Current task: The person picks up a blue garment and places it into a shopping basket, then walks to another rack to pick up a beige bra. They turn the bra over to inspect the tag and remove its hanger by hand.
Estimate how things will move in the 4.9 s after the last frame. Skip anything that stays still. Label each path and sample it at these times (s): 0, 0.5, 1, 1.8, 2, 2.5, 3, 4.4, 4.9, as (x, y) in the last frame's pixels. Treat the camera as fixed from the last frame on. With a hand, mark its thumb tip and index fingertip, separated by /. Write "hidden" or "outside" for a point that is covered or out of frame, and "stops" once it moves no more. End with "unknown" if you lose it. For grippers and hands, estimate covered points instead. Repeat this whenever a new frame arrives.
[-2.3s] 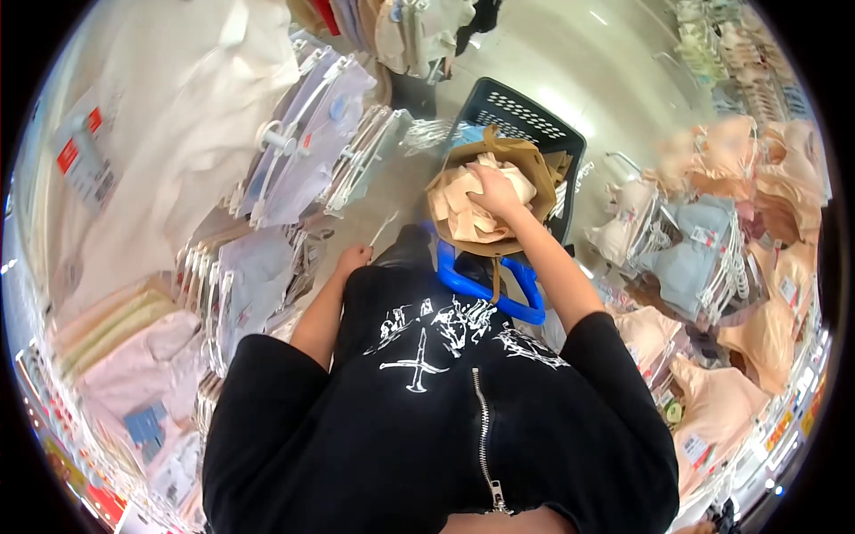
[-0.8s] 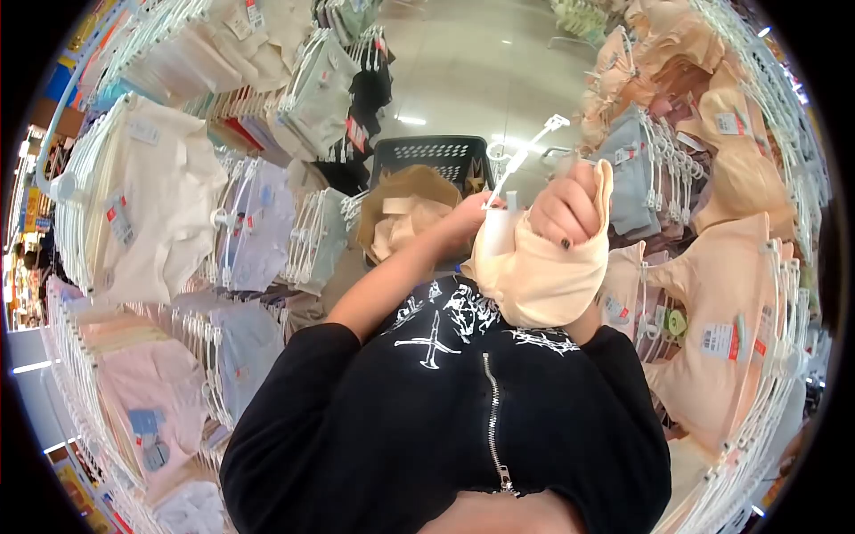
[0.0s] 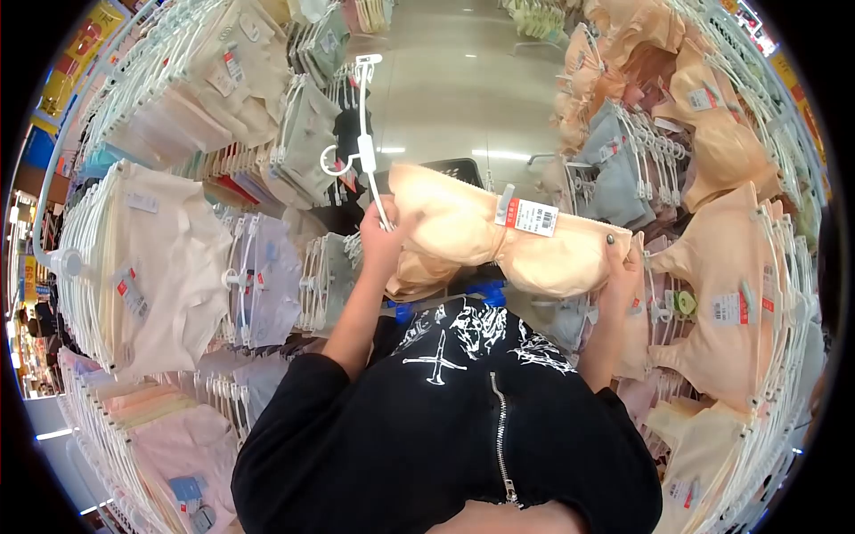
beige bra: (505, 240) (483, 244) (474, 268) (471, 274) (471, 277) (461, 280) (458, 277) (468, 267) (469, 274)
white plastic clip hanger: (366, 150) (384, 199) (403, 232) (428, 250) (416, 259) (411, 260) (402, 260) (419, 252) (402, 268)
left hand: (416, 216)/(396, 217) (405, 219)/(412, 219) (444, 222)/(451, 230) (469, 247)/(465, 226) (473, 251)/(463, 231) (448, 237)/(443, 230) (438, 212)/(430, 209) (459, 213)/(458, 216) (453, 214)/(453, 226)
right hand: (612, 240)/(612, 236) (505, 208)/(505, 203) (483, 239)/(487, 225) (478, 244)/(484, 234) (476, 247)/(475, 236) (473, 250)/(467, 235) (462, 258)/(459, 237) (497, 218)/(489, 215) (492, 227)/(484, 222)

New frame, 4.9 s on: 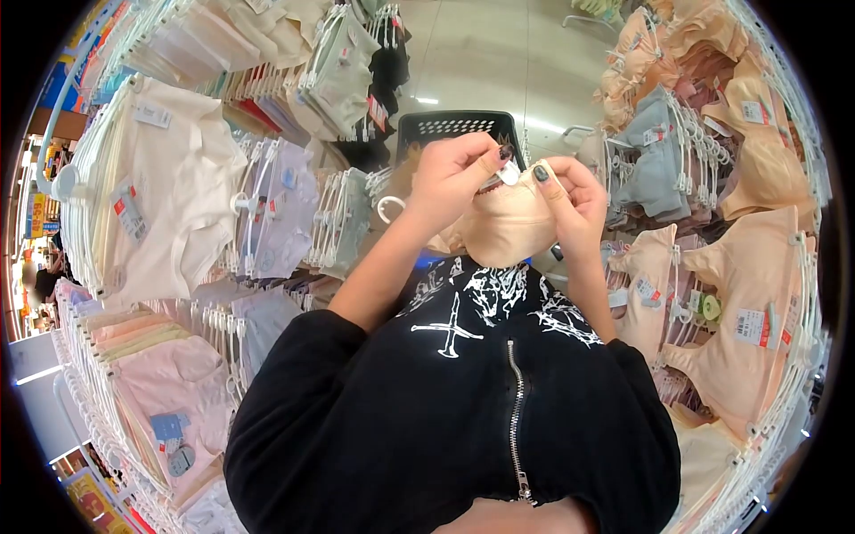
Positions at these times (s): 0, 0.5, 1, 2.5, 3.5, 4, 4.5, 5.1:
beige bra: (508, 222) (505, 225) (503, 231) (550, 199) (560, 188) (569, 203) (530, 194) (530, 192)
white plastic clip hanger: (434, 203) (426, 204) (428, 183) (525, 78) (524, 91) (559, 96) (570, 132) (549, 137)
left hand: (501, 151)/(498, 166) (512, 167)/(502, 174) (506, 158)/(496, 163) (511, 191)/(514, 155) (472, 195)/(477, 182) (470, 194)/(463, 185) (428, 154)/(428, 147) (437, 142)/(436, 132)
right hand: (542, 174)/(533, 168) (536, 176)/(531, 167) (507, 198)/(512, 180) (611, 131)/(591, 126) (632, 125)/(615, 112) (668, 151)/(660, 137) (652, 188)/(650, 176) (632, 198)/(635, 184)

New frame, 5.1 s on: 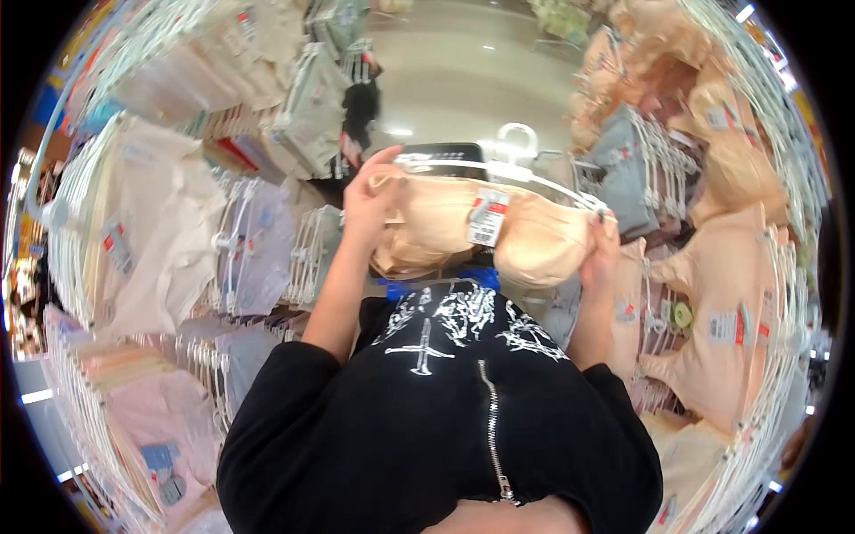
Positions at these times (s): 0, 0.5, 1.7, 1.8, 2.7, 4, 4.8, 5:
beige bra: (492, 224) (479, 220) (460, 236) (453, 229) (450, 241) (457, 236) (454, 239) (453, 215)
white plastic clip hanger: (508, 171) (486, 176) (511, 214) (520, 215) (513, 232) (524, 238) (520, 225) (494, 170)
left hand: (401, 183)/(400, 174) (399, 178)/(400, 169) (442, 201)/(440, 192) (431, 193)/(433, 188) (450, 186)/(446, 184) (451, 194)/(455, 180) (458, 205)/(452, 192) (377, 162)/(371, 151)
right hand: (594, 221)/(597, 206) (590, 211)/(582, 206) (486, 200)/(472, 176) (494, 190)/(481, 173) (475, 217)/(469, 215) (495, 196)/(485, 195) (485, 205)/(489, 187) (558, 190)/(576, 176)

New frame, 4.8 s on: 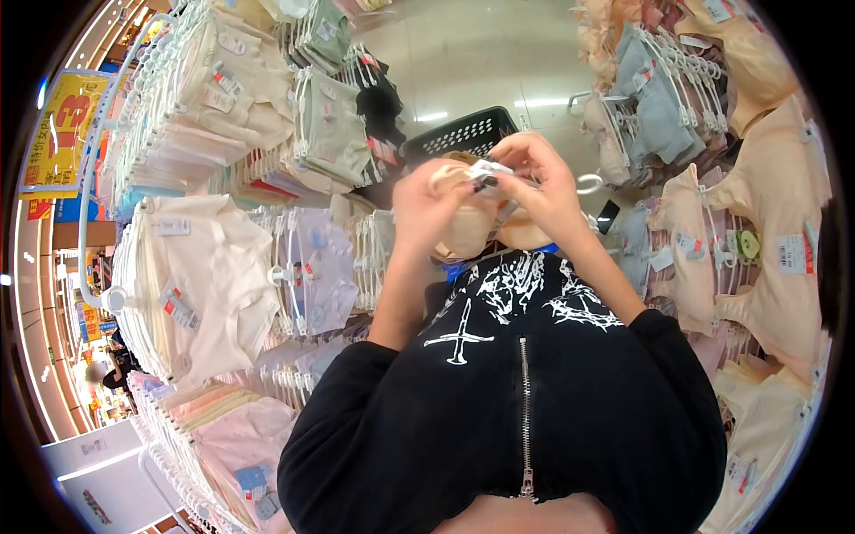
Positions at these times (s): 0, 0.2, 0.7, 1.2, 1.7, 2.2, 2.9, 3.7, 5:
beige bra: (478, 219) (467, 196) (471, 187) (530, 218) (520, 203) (521, 206) (531, 190) (497, 185) (487, 221)
white plastic clip hanger: (541, 187) (495, 137) (448, 125) (491, 160) (411, 190) (412, 195) (492, 128) (529, 115) (553, 182)
left hand: (474, 184)/(464, 172) (379, 167)/(370, 158) (348, 175)/(341, 166) (489, 159)/(501, 139) (500, 147)/(501, 141) (506, 150)/(501, 142) (367, 132)/(367, 119) (396, 156)/(405, 152) (459, 167)/(458, 154)
right hand: (497, 176)/(497, 156) (571, 137)/(584, 115) (584, 146)/(572, 139) (528, 179)/(520, 174) (558, 141)/(552, 132) (552, 140)/(543, 137) (618, 128)/(617, 127) (637, 128)/(639, 112) (494, 170)/(487, 162)

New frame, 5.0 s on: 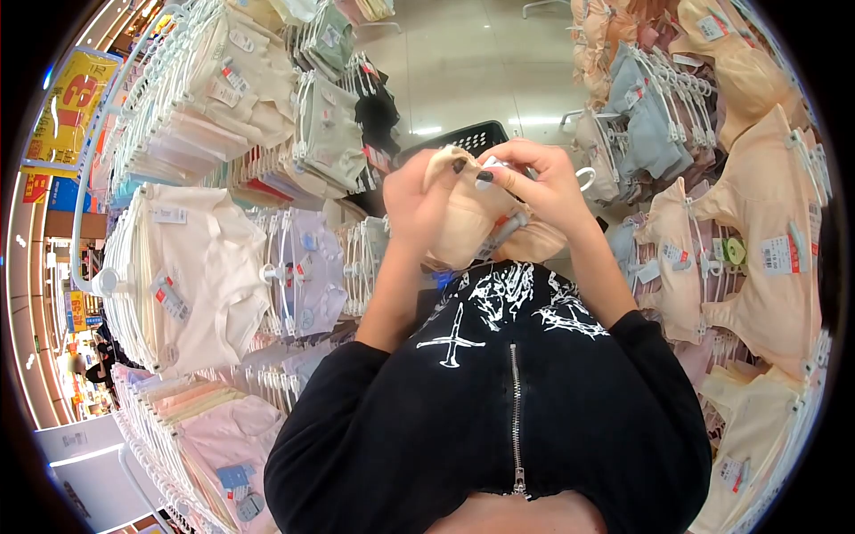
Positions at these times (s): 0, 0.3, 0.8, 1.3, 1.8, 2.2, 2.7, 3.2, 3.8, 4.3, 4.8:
beige bra: (481, 220) (471, 221) (472, 219) (464, 222) (438, 201) (470, 206) (470, 212) (480, 202) (493, 154) (479, 140) (480, 146)
white plastic clip hanger: (545, 184) (544, 184) (527, 177) (496, 171) (455, 138) (470, 135) (467, 134) (477, 127) (498, 82) (514, 69) (505, 83)
left hand: (457, 168)/(456, 156) (464, 195)/(456, 173) (457, 174)/(455, 162) (424, 167)/(425, 158) (336, 165)/(338, 157) (379, 181)/(383, 168) (365, 178)/(385, 171) (346, 199)/(375, 170) (449, 196)/(463, 182) (399, 184)/(414, 164) (394, 184)/(415, 147)
right hand: (490, 172)/(483, 164) (480, 180)/(472, 130) (486, 178)/(485, 131) (488, 177)/(482, 163) (553, 174)/(544, 163) (585, 147)/(556, 143) (583, 145)/(556, 147) (606, 137)/(593, 133) (630, 145)/(607, 129) (620, 152)/(596, 137) (603, 154)/(585, 146)

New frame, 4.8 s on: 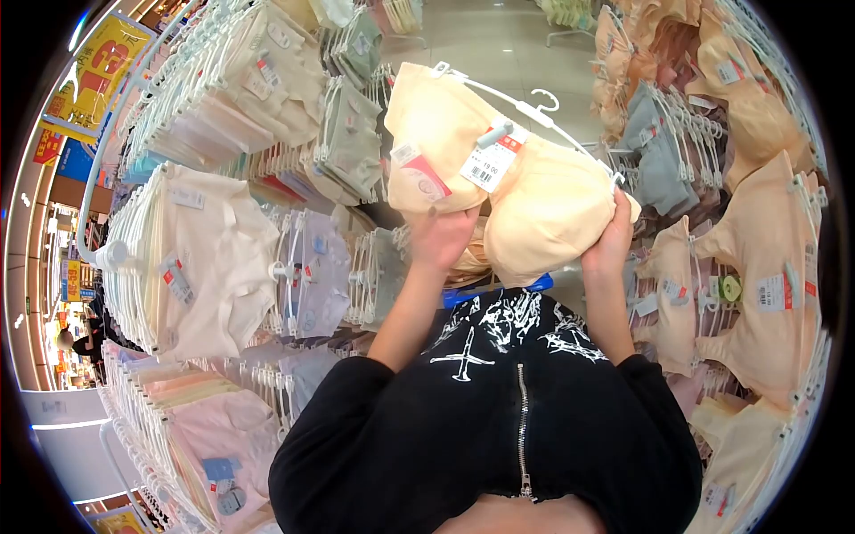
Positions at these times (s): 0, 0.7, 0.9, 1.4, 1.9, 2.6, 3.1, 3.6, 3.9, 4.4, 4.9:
beige bra: (505, 171) (495, 177) (491, 173) (488, 188) (502, 178) (481, 230) (516, 236) (517, 257) (526, 258) (512, 249) (510, 257)
white plastic clip hanger: (533, 113) (516, 115) (510, 107) (503, 118) (509, 111) (437, 184) (465, 202) (440, 236) (448, 242) (429, 254) (424, 249)
left hand: (420, 198)/(443, 165) (455, 196)/(470, 182) (480, 217)/(504, 211) (461, 235)/(503, 220) (494, 233)/(513, 226) (435, 182)/(452, 177) (456, 223)/(462, 220) (491, 224)/(491, 211) (501, 228)/(497, 215) (499, 228)/(498, 211) (492, 216)/(481, 199)
right hand: (617, 190)/(601, 180) (618, 188)/(598, 172) (618, 184)/(597, 166) (598, 187)/(581, 173) (612, 176)/(598, 166) (549, 207)/(547, 194) (556, 212)/(551, 199) (527, 218)/(520, 209) (534, 225)/(529, 215) (523, 233)/(530, 181) (517, 226)/(531, 211)

